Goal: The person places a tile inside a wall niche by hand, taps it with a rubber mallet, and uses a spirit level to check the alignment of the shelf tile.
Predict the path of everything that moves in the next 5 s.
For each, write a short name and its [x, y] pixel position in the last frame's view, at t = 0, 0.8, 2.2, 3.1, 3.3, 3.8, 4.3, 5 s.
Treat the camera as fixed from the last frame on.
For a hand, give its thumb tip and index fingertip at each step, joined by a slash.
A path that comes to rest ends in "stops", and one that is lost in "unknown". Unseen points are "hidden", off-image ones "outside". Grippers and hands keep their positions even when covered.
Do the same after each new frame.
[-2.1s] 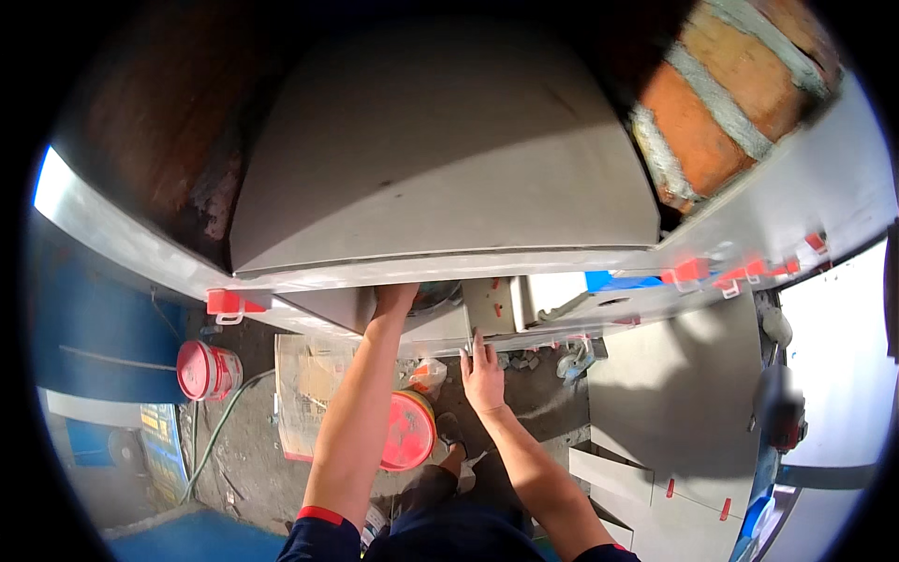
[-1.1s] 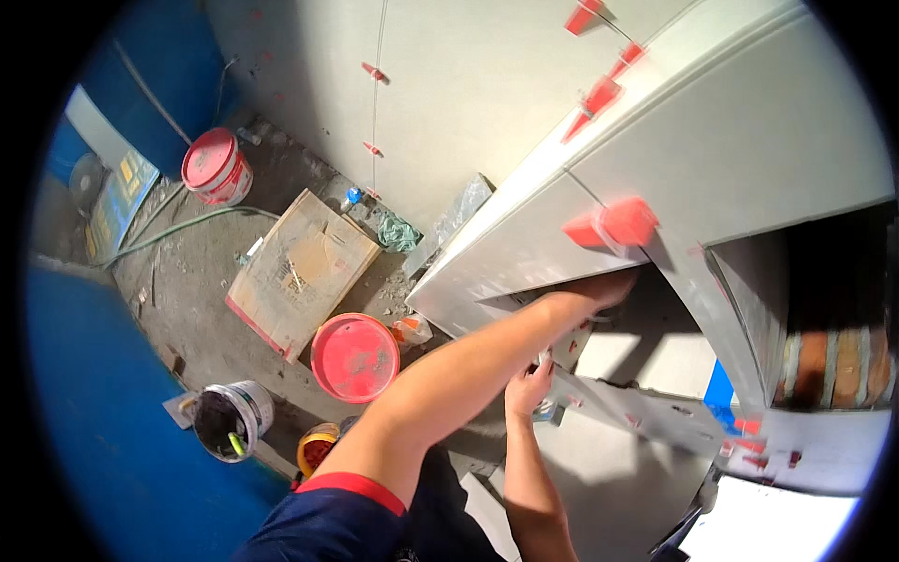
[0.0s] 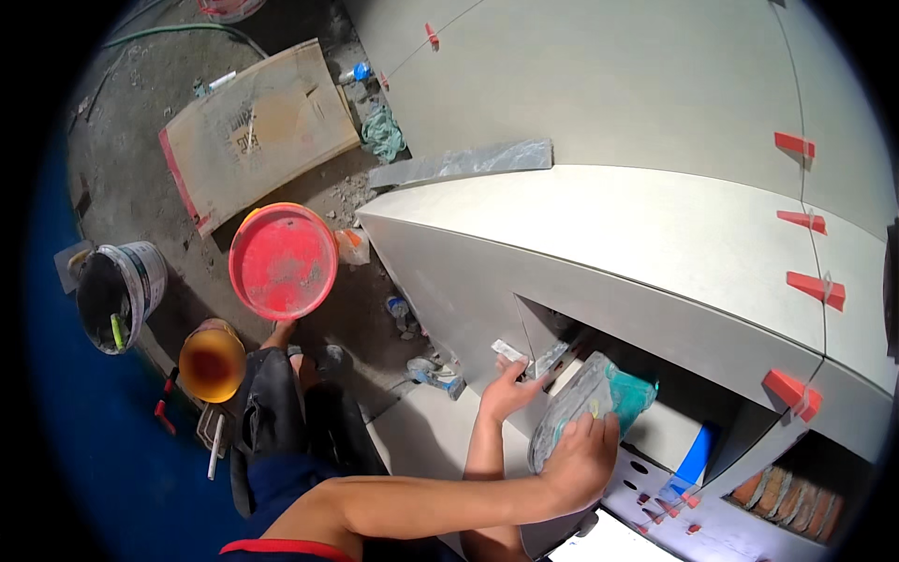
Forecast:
teal tile vibrator with grey suction cup: [590, 405] [580, 412] [567, 440] [559, 429] [556, 429] stops
left hand: [603, 456]/[612, 419] [589, 470]/[598, 444] [576, 501]/[581, 470] [568, 493]/[577, 453] [566, 494]/[576, 450] [562, 494]/[571, 456] stops

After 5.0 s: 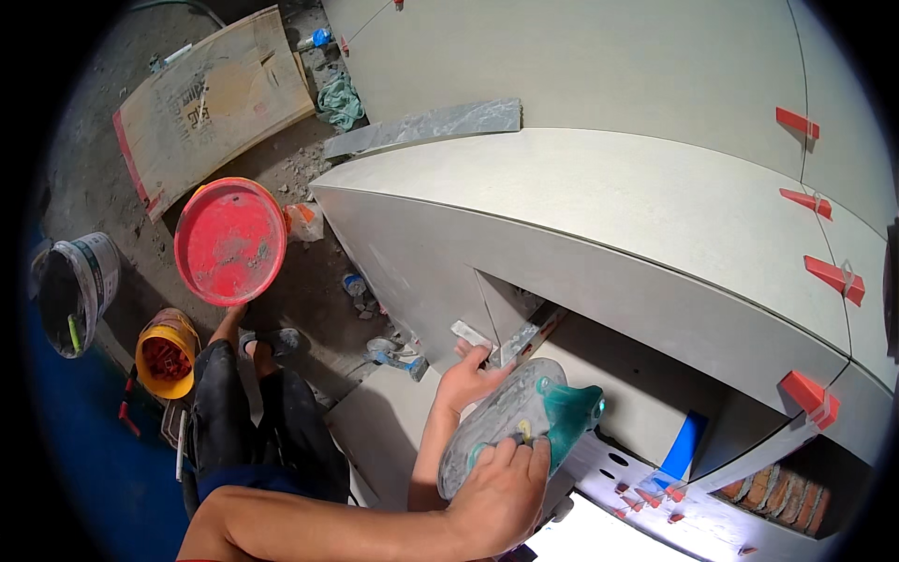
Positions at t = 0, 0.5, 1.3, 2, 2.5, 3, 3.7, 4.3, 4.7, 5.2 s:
teal tile vibrator with grey suction cup: [521, 421] [523, 426] [521, 424] [515, 445] [558, 431] [556, 320] [547, 308] [546, 339] stops
metal L-shaped try square: [514, 344] [512, 342] [514, 344] [523, 359] [513, 440] [594, 475] [713, 453] [722, 451] [718, 449] [711, 450]
left hand: [535, 493]/[543, 455] [535, 497]/[545, 455] [534, 499]/[544, 450] [500, 529]/[512, 466] [524, 467]/[533, 409] [547, 331]/[548, 293] [529, 327]/[542, 282] [322, 365]/[329, 338] [324, 323]/[333, 303] [319, 347]/[321, 333]
right hand: [491, 346]/[513, 346] [489, 342]/[503, 343] [486, 345]/[509, 343] [465, 372]/[490, 366] [450, 504]/[460, 494] outside/[513, 553] [675, 481]/[693, 470] [696, 468]/[720, 459] [690, 466]/[713, 459] [684, 464]/[711, 460]

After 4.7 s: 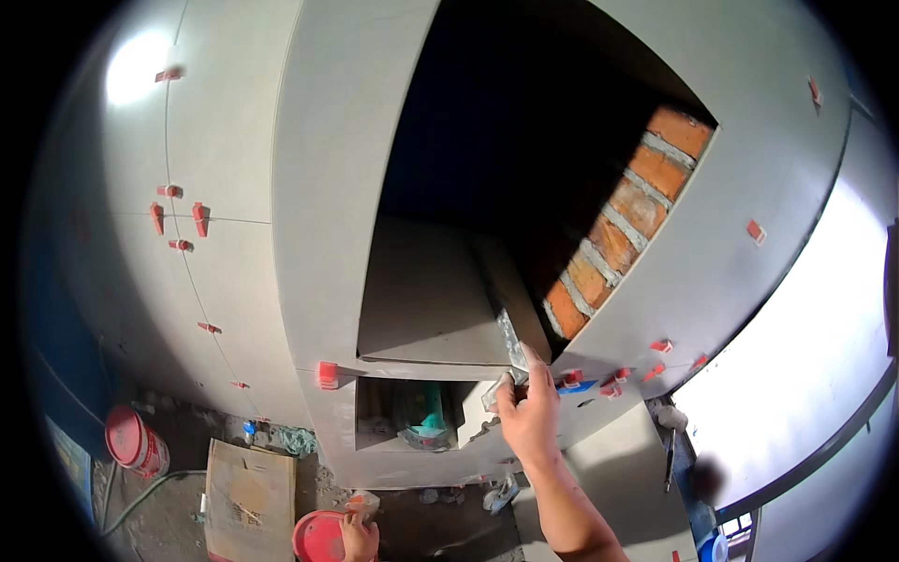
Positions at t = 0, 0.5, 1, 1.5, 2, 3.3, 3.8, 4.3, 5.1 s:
metal L-shaped try square: [511, 344] [518, 346] [524, 346] [531, 346] [533, 346] [538, 340] stops
left hand: [374, 524]/[369, 514] [389, 535]/[382, 529] [384, 537]/[377, 531] [387, 537]/[380, 532] [389, 534]/[383, 529] [389, 542]/[382, 536] stops
right hand: [507, 380]/[522, 348] [515, 379]/[529, 346] [513, 394]/[524, 396] [519, 392]/[525, 394] [519, 395]/[528, 391] [526, 387]/[536, 378] [529, 388]/[541, 372] [527, 384]/[540, 372] [528, 385]/[551, 360]

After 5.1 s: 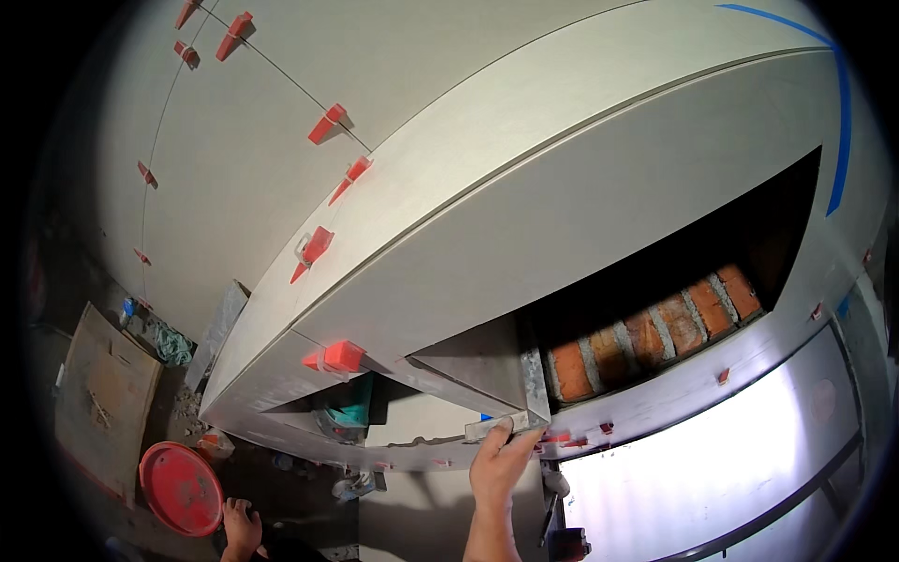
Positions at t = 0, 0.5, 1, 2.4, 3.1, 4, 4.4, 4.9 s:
teal tile vibrator with grey suction cup: [346, 412] [346, 412] [346, 412] [335, 393] [293, 362] [342, 389] [366, 424] outside
metal L-shaped try square: [534, 386] [534, 386] [538, 387] [351, 471] [298, 427] [322, 429] [328, 428] [336, 426]
left hand: [255, 518]/[247, 508] [256, 517]/[249, 507] [255, 514]/[249, 505] [335, 360]/[330, 349] [287, 319]/[285, 312] [330, 352]/[324, 332] [356, 397]/[346, 388] outside
right hand: [505, 424]/[531, 407] [503, 423]/[533, 404] [512, 426]/[537, 413] [344, 530]/[355, 534] [290, 452]/[303, 454] [310, 443]/[320, 448] [303, 446]/[319, 441] [319, 441]/[334, 438]

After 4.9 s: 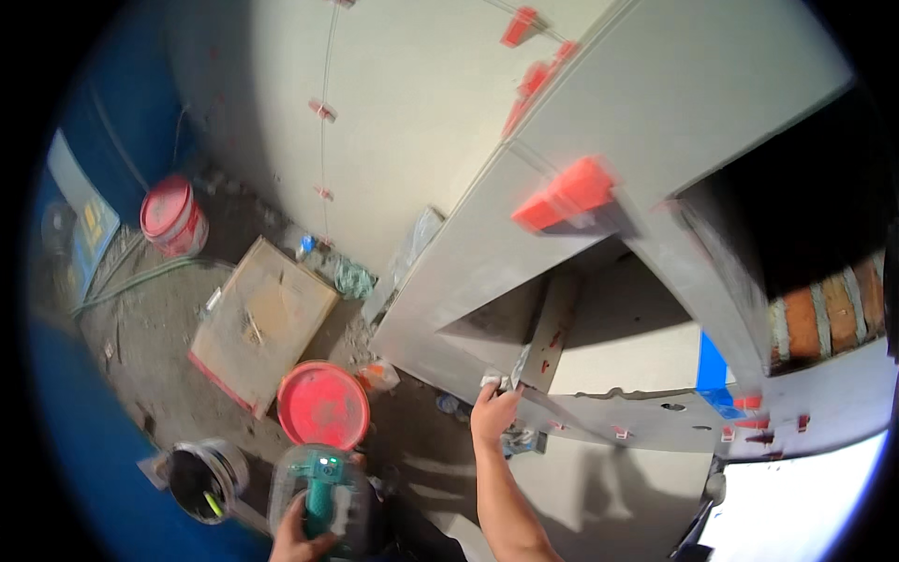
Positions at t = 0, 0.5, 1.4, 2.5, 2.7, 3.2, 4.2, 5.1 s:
teal tile vibrator with grey suction cup: [322, 499] [266, 542] [241, 499] [240, 502] [238, 498] [239, 502] [241, 508] [245, 495]
metal L-shaped try square: [518, 368] [545, 372] [545, 380] [550, 381] [542, 378] [542, 372] stops
left hand: [335, 538]/[315, 493] [267, 561]/[266, 556] [247, 527]/[241, 520] [259, 535]/[249, 522] [262, 536]/[251, 522] unknown
right hand: [494, 381]/[512, 381] [510, 382]/[517, 390] [512, 387]/[512, 394] [513, 390]/[516, 400] [507, 385]/[509, 399] stops

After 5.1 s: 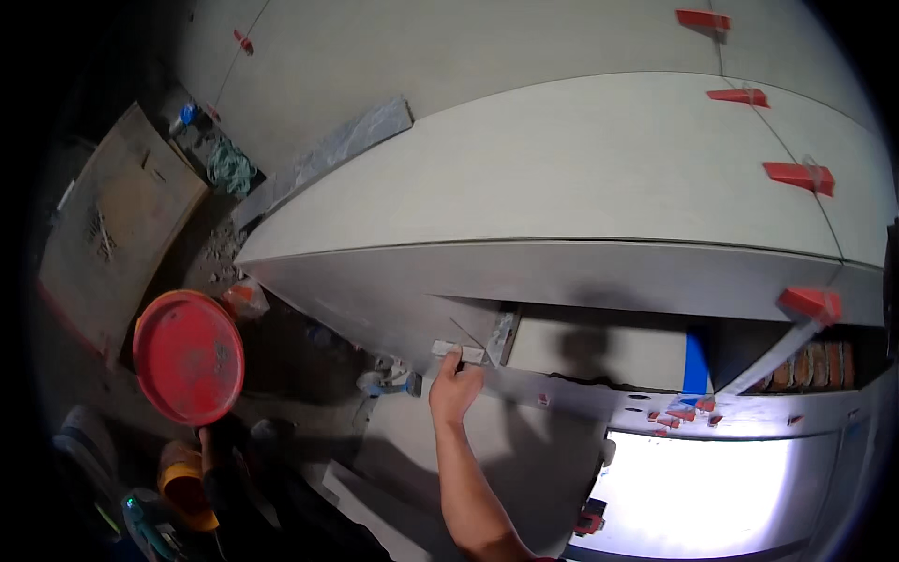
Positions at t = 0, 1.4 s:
teal tile vibrator with grey suction cup: [148, 525] [409, 229]
metal L-shaped try square: [497, 339] [576, 510]
left hand: [186, 554]/[161, 531] [441, 218]/[426, 210]
right hand: [456, 349]/[449, 358] [544, 552]/[538, 545]

